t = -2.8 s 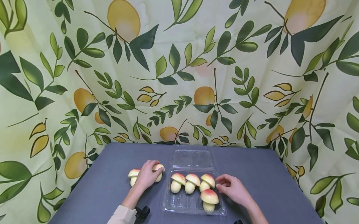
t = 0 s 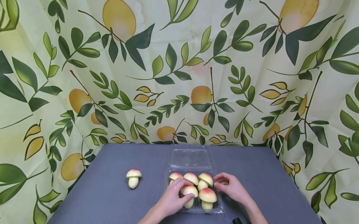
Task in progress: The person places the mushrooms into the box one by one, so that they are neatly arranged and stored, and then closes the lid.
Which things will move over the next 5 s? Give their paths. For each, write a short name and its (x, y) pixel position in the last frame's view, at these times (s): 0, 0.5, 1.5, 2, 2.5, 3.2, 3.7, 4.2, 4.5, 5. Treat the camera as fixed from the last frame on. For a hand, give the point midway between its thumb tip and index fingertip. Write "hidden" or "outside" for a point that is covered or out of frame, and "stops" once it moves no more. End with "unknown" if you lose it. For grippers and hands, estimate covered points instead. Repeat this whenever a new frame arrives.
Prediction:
left hand: (195, 193) (197, 197) (186, 189) (174, 182) (161, 175) (141, 170) (137, 169) (136, 173) (137, 173) (143, 174)

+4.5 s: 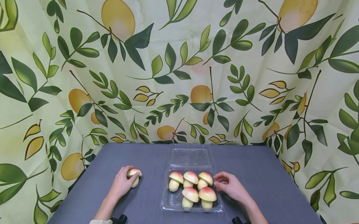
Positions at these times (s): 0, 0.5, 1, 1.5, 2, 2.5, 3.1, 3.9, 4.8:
red-capped toy mushroom: (135, 177) (140, 178) (148, 177) (155, 177) (164, 179) (171, 185) (174, 192) (175, 196) (175, 197)
left hand: (137, 172) (143, 173) (152, 174) (159, 174) (169, 176) (175, 182) (178, 191) (179, 193) (169, 174)
right hand: (215, 183) (216, 183) (216, 183) (216, 183) (216, 183) (215, 183) (215, 183) (215, 183) (222, 172)

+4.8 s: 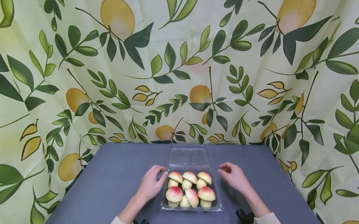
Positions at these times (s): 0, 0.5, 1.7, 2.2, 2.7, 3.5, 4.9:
left hand: (168, 174) (165, 165) (168, 162) (168, 158) (167, 153) (166, 152) (167, 173)
right hand: (222, 171) (218, 162) (213, 162) (213, 158) (214, 154) (217, 152) (216, 174)

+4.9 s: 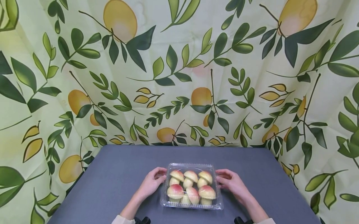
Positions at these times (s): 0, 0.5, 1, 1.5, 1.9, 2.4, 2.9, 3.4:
left hand: (168, 175) (167, 175) (167, 174) (169, 187) (170, 188) stops
right hand: (218, 176) (217, 174) (217, 173) (216, 172) (218, 179) (219, 189) stops

